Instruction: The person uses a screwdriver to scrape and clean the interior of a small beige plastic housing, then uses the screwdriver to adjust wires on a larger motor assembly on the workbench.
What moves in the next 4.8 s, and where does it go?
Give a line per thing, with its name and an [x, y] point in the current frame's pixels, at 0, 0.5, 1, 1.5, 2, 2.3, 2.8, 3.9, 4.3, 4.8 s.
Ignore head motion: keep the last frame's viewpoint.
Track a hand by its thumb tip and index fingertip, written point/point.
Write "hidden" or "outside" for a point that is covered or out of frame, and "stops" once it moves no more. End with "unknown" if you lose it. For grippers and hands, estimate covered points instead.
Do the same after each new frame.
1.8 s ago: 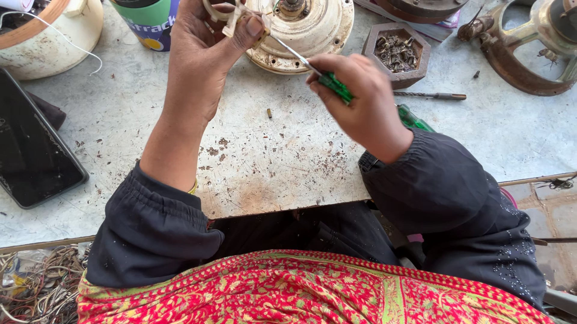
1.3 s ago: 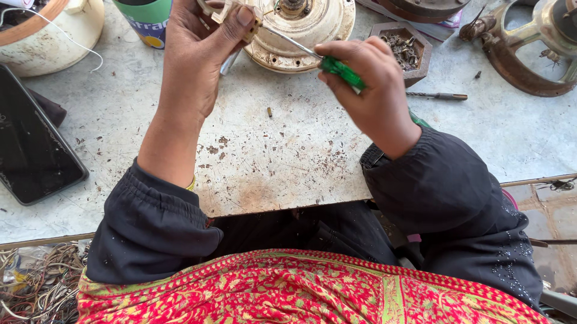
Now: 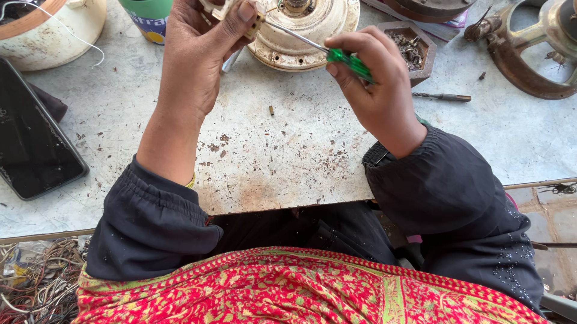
green-handled screwdriver: [329, 52] [331, 52] [326, 58] [326, 66] [325, 68] [329, 65] stops
small beige plastic housing: [234, 12] [229, 12] [231, 15] [238, 15] [245, 17] [241, 14] [238, 12] [240, 11] [239, 12] [232, 8]
left hand: [244, 15]/outside [238, 12]/outside [249, 16]/outside outside [224, 1]/outside [231, 6]/outside [234, 10]/outside [235, 8]/outside [237, 9]/outside [238, 12]/[235, 14]
right hand: [327, 64]/[331, 48] [326, 66]/[334, 51] [325, 71]/[328, 55] [325, 80]/[326, 61] [325, 82]/[323, 59] [333, 71]/[326, 58] [325, 76]/[324, 54] [328, 74]/[330, 54] [328, 78]/[330, 53] [325, 79]/[325, 51]

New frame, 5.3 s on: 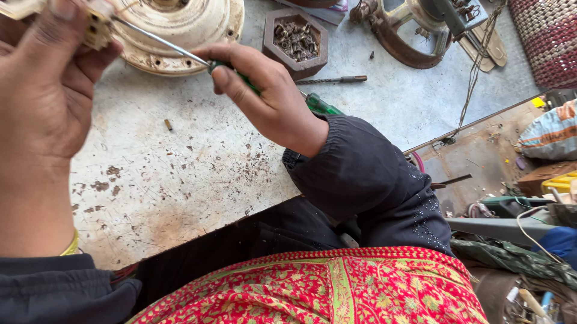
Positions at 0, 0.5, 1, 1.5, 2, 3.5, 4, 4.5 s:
green-handled screwdriver: [210, 65] [214, 62] [217, 65] [211, 67] [205, 83] [200, 97] [200, 99] [206, 96]
small beige plastic housing: [63, 14] [94, 26] [87, 17] [81, 14] [74, 38] [107, 42] [116, 36] [87, 39]
left hand: [66, 16]/[77, 16] [74, 20]/[92, 24] [84, 10]/outside [72, 7]/outside outside/[80, 7] [92, 20]/outside [92, 19]/[124, 3] [45, 10]/[84, 19]
right hand: [211, 83]/[203, 56] [212, 81]/[205, 54] [211, 78]/[203, 51] [209, 81]/[207, 58] [206, 96]/[194, 71] [202, 108]/[189, 89] [204, 99]/[191, 91] [206, 108]/[196, 86]

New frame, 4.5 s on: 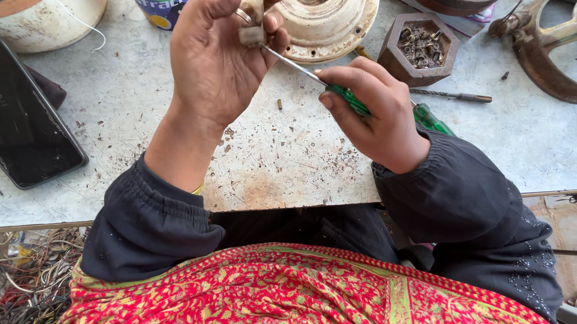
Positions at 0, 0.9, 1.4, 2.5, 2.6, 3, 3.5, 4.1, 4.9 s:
green-handled screwdriver: [326, 86] [326, 73] [331, 70] [328, 67] [329, 64] [317, 65] [318, 66] [320, 69] [332, 62]
small beige plastic housing: [251, 20] [253, 13] [257, 13] [249, 7] [247, 6] [234, 3] [239, 2] [244, 1] [244, 2]
left hand: outside/[254, 2] [247, 1]/outside [249, 3]/outside [252, 5]/outside [250, 5]/outside outside outside outside outside
right hand: [323, 96]/[321, 74] [330, 79]/[321, 70] [324, 82]/[326, 60] [323, 78]/[322, 51] [323, 73]/[323, 45] [319, 76]/[313, 51] [320, 78]/[311, 54] [323, 79]/[313, 57] [327, 76]/[325, 44]

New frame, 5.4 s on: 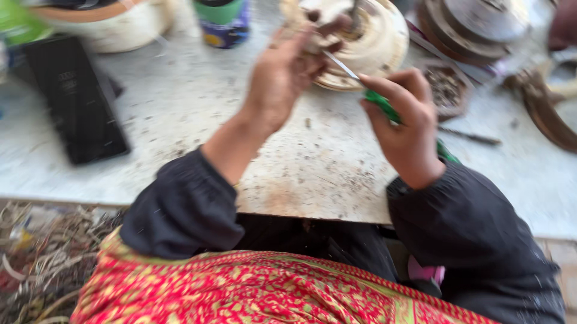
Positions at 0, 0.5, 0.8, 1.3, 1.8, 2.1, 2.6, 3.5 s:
green-handled screwdriver: [365, 90] [360, 89] [361, 91] [363, 86] [370, 84] [379, 74] [363, 86] [365, 86]
small beige plastic housing: [300, 27] [299, 24] [303, 22] [295, 23] [291, 16] [298, 30] [302, 27] [277, 28]
left hand: [302, 24]/[321, 12] [309, 23]/[326, 13] [312, 25]/[328, 15] [300, 22]/[313, 11] [302, 23]/[308, 10] [310, 35]/[311, 24] [321, 36]/[315, 33] [302, 33]/[294, 23]
right hand: [360, 100]/[363, 76] [356, 103]/[359, 79] [365, 99]/[360, 82] [362, 97]/[364, 73] [364, 101]/[371, 76] [372, 89]/[378, 65] [359, 102]/[361, 76] [360, 106]/[366, 77]

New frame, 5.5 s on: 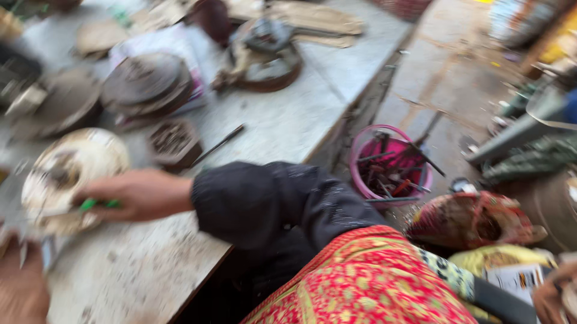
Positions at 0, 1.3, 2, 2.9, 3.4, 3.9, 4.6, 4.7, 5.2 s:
green-handled screwdriver: [83, 206] [99, 197] [114, 210] [106, 238] [107, 264] [11, 260] outside outside outside
small beige plastic housing: hidden [10, 231] [51, 230] hidden hidden hidden outside outside outside
left hand: outside [9, 236]/outside [67, 228]/[45, 218] unknown
right hand: [95, 218]/[75, 205] [96, 227]/[86, 205] [104, 221]/[102, 212] [115, 243]/[98, 245] [117, 264]/[101, 264] [21, 273]/[23, 258] outside outside outside

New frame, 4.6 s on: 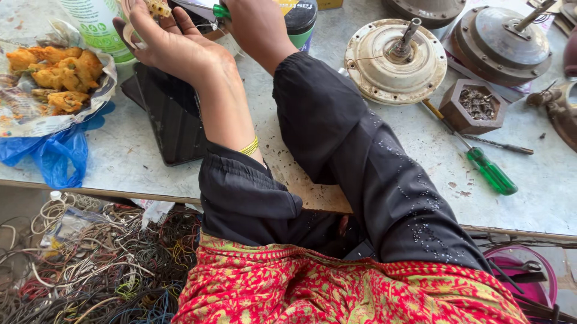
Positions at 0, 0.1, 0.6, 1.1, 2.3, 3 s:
green-handled screwdriver: [216, 10] [219, 14] [239, 47] [300, 78] [363, 85] [370, 80]
left hand: [129, 3]/outside [129, 4]/outside [127, 1]/[125, 13] outside [363, 73]/[352, 53] [352, 62]/[343, 41]
right hand: [221, 19]/[228, 7] [224, 21]/[230, 11] [250, 45]/[225, 14] [313, 81]/[303, 59] [357, 100]/[363, 76] [366, 93]/[375, 68]

